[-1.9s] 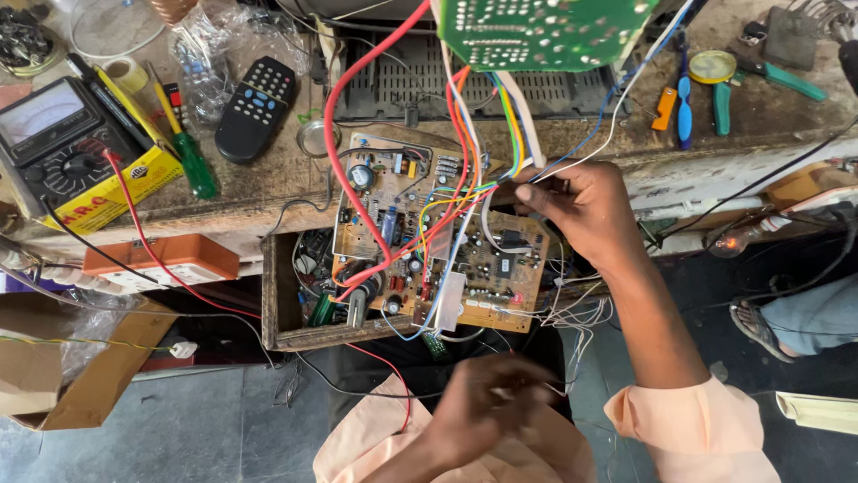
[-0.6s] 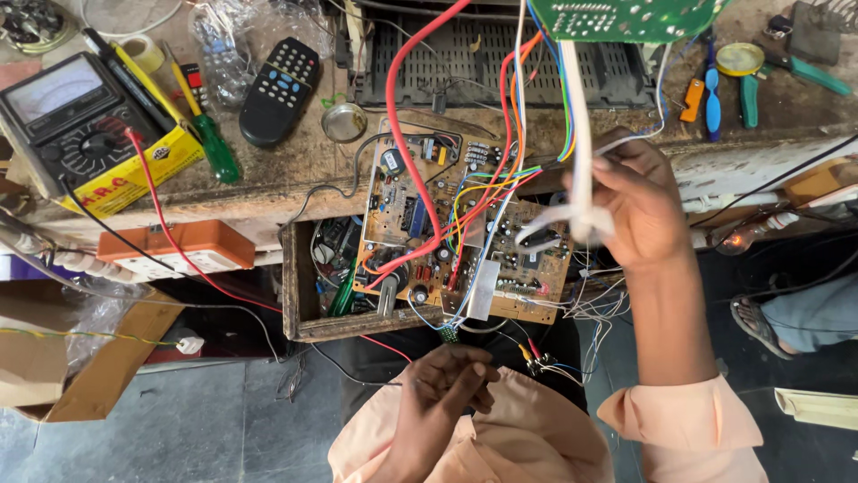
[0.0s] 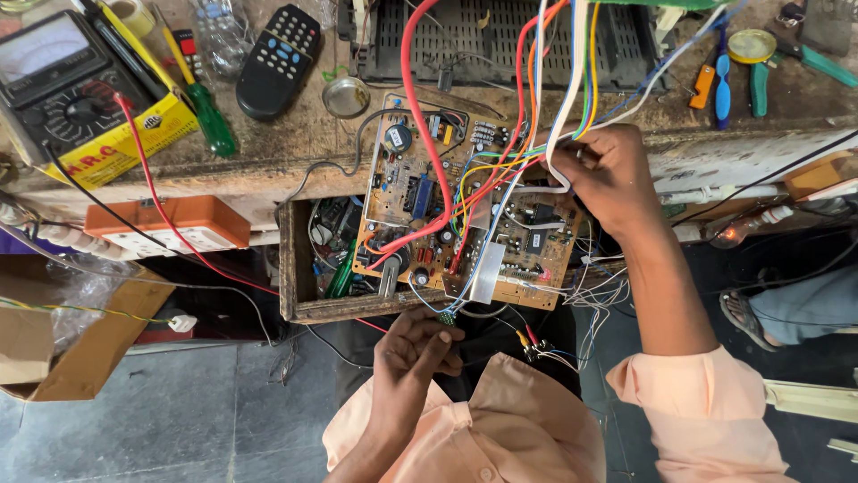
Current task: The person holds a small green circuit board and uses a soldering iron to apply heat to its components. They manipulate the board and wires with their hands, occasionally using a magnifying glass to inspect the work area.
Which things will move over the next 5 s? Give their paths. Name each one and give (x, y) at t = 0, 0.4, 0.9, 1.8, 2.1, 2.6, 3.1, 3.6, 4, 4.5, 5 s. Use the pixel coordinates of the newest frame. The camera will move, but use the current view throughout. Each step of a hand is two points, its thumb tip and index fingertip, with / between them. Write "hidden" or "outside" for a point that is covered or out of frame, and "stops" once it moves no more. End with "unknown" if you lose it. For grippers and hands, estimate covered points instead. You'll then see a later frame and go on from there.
large brown circuit board: (466, 208) (466, 205) (467, 197) (390, 247) (449, 211) (474, 207) (478, 199) stops
left hand: (443, 334)/(444, 317) (449, 334)/(444, 302) (431, 336)/(423, 285) (444, 301)/(431, 265) (407, 343)/(395, 288) (440, 335)/(428, 285) (443, 337)/(423, 276) (445, 334)/(421, 273) (440, 337)/(421, 274) stops
right hand: (544, 159)/(537, 140) (537, 152)/(536, 146) (526, 162)/(525, 154) (277, 394)/(270, 388) (488, 174)/(484, 168) (557, 143)/(549, 130) (559, 146)/(549, 129) (545, 151)/(544, 130) (553, 148)/(546, 135) (544, 145)/(539, 131) (548, 142)/(538, 125)

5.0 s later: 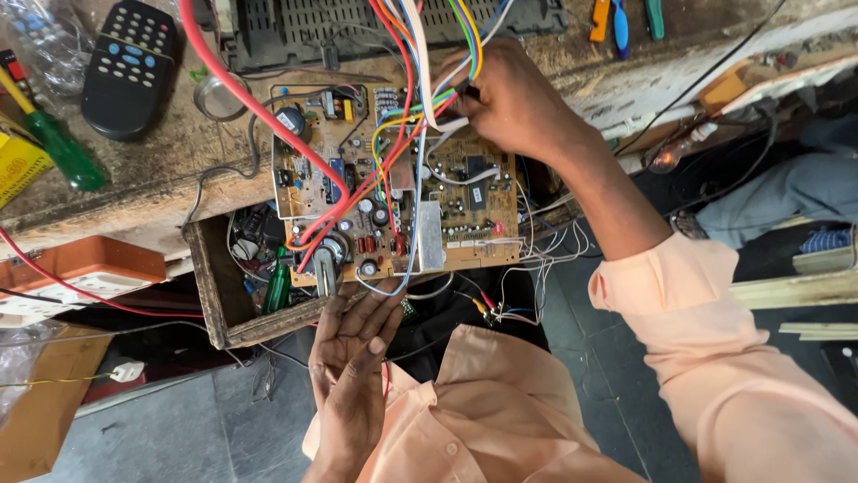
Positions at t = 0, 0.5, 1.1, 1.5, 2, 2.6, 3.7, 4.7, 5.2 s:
large brown circuit board: (394, 185) (400, 187) (411, 193) (415, 197) (465, 206) (488, 236) (447, 213) (392, 188) (392, 188)
left hand: (377, 343)/(355, 279) (378, 344)/(355, 282) (381, 350)/(360, 283) (381, 350)/(360, 283) (384, 358)/(364, 281) (402, 366)/(366, 286) (405, 352)/(376, 284) (373, 338)/(367, 308) (377, 343)/(373, 319)
right hand: (452, 107)/(435, 91) (443, 108)/(424, 89) (449, 118)/(449, 92) (450, 115)/(452, 86) (557, 243)/(549, 226) (599, 256)/(594, 243) (543, 250)/(565, 210) outside outside

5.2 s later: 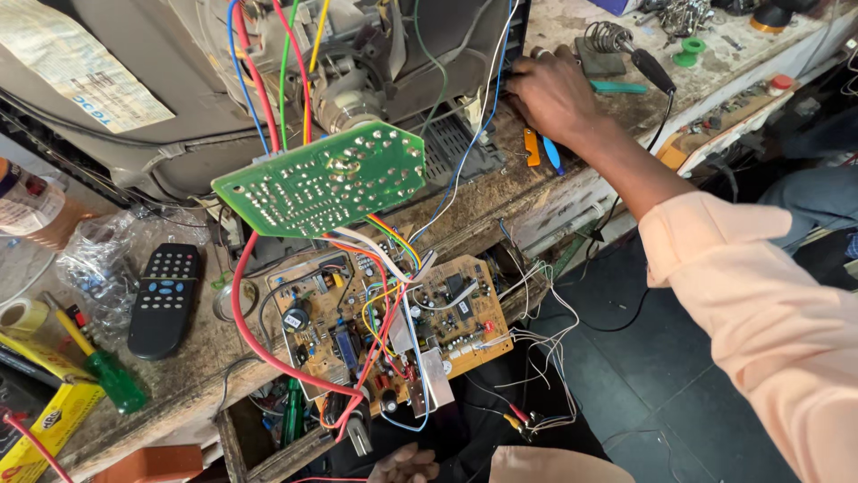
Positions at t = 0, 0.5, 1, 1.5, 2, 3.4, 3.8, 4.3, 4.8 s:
small green circuit board: hidden hidden (510, 406) (501, 416) (497, 409) (488, 407) (492, 410) (488, 416) (485, 413)
left hand: (425, 461)/(414, 437) (424, 463)/(412, 442) (498, 443)/(478, 399) (503, 439)/(487, 402) (502, 434)/(485, 401) (462, 419)/(498, 422) (463, 418)/(497, 426) (483, 436)/(479, 414) (486, 438)/(473, 412)
right hand: (523, 100)/(518, 92) (542, 107)/(536, 97) (525, 399)/(523, 390) (516, 409)/(507, 402) (505, 423)/(490, 388) (505, 403)/(497, 391) (507, 399)/(499, 397) (504, 405)/(490, 394) (509, 410)/(497, 395)

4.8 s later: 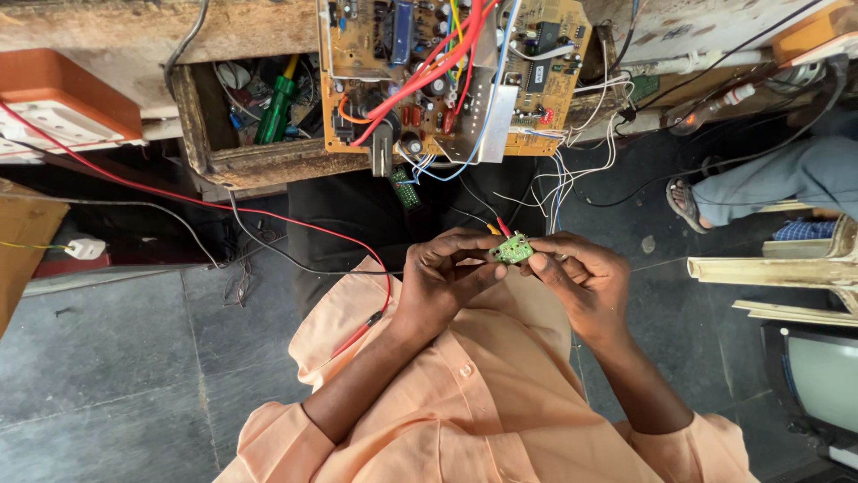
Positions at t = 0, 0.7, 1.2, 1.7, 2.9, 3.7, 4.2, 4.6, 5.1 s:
small green circuit board: (512, 250) (510, 247) (510, 247) (512, 251) (518, 259) (510, 281) (527, 287) stops
black button panel with green back and red LED: (406, 192) (406, 192) (406, 192) (406, 192) (406, 192) (406, 192) (458, 228) (492, 265) (528, 256)
left hand: (501, 271)/(503, 241) (501, 269)/(500, 237) (501, 270)/(500, 238) (502, 272)/(502, 239) (514, 279)/(514, 250) (439, 208)/(421, 182) (468, 209)/(461, 203) (512, 229)/(515, 233) (506, 261)/(512, 250)
right hand: (539, 260)/(533, 241) (535, 259)/(529, 242) (535, 261)/(531, 243) (535, 264)/(529, 247) (539, 270)/(534, 253) (524, 283)/(523, 271) (535, 278)/(532, 259) (541, 283)/(525, 256) (560, 290)/(584, 248)

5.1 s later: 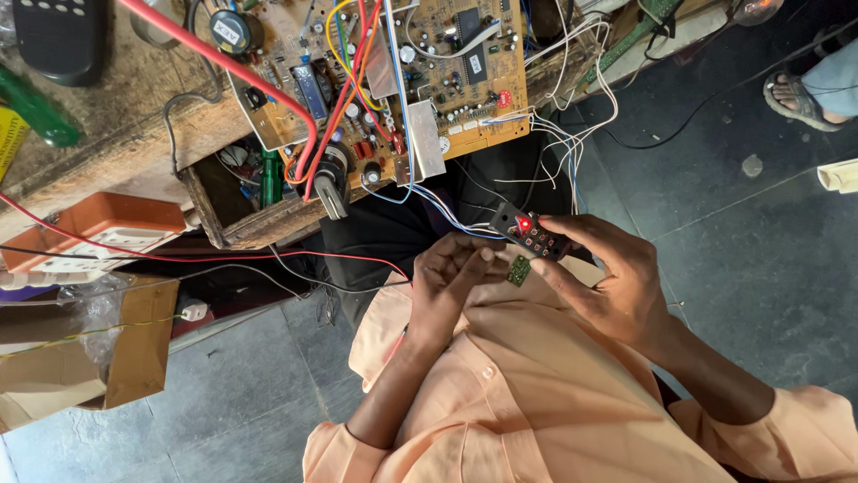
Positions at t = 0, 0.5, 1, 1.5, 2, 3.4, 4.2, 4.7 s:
black button panel with green back and red LED: (531, 233) (522, 240) (504, 235) (494, 238) (484, 240) (487, 228) (488, 218) (492, 214)
left hand: (487, 256)/(491, 242) (485, 243)/(485, 221) (484, 247)/(486, 238) (483, 251)/(479, 239) (472, 245)/(470, 236) (473, 256)/(441, 207) (464, 251)/(431, 210) (453, 238)/(444, 226)
right hand: (538, 268)/(544, 220) (533, 267)/(541, 226) (520, 271)/(525, 224) (499, 282)/(511, 227) (489, 287)/(496, 236) (507, 234)/(510, 207) (503, 226)/(501, 206) (504, 215)/(493, 207)

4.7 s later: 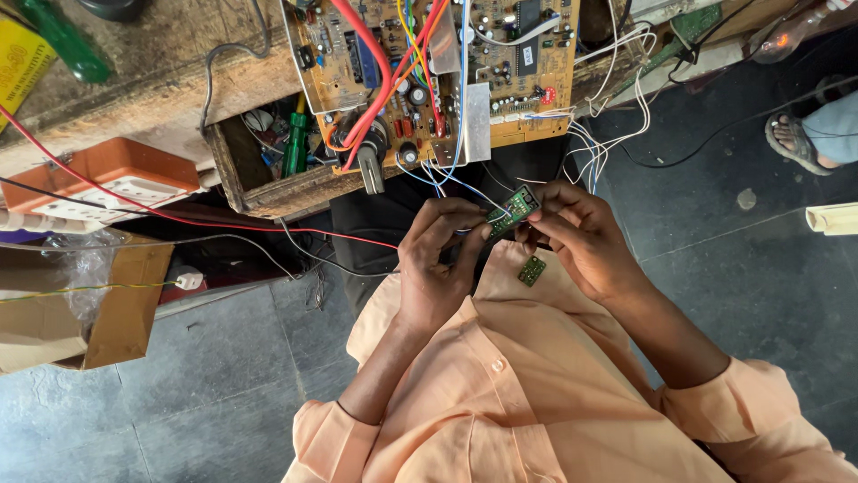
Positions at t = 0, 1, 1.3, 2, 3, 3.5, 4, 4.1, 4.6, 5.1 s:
black button panel with green back and red LED: (509, 215) (511, 219) (505, 221) (510, 214) (492, 213) (483, 217) (485, 209) (480, 210) (442, 216) (445, 218)
left hand: (489, 229)/(482, 215) (468, 235)/(459, 214) (467, 226)/(465, 217) (508, 253)/(483, 211) (484, 245)/(437, 192) (445, 221)/(459, 223) (448, 219)/(468, 215) (442, 214)/(468, 209) (442, 225)/(456, 217) (444, 228)/(457, 222)
right hand: (539, 215)/(529, 205) (545, 216)/(535, 204) (545, 220)/(534, 207) (544, 204)/(529, 182) (525, 209)/(523, 183) (517, 213)/(509, 178) (510, 209)/(503, 170) (502, 218)/(489, 178) (461, 222)/(459, 193) (467, 233)/(473, 216)

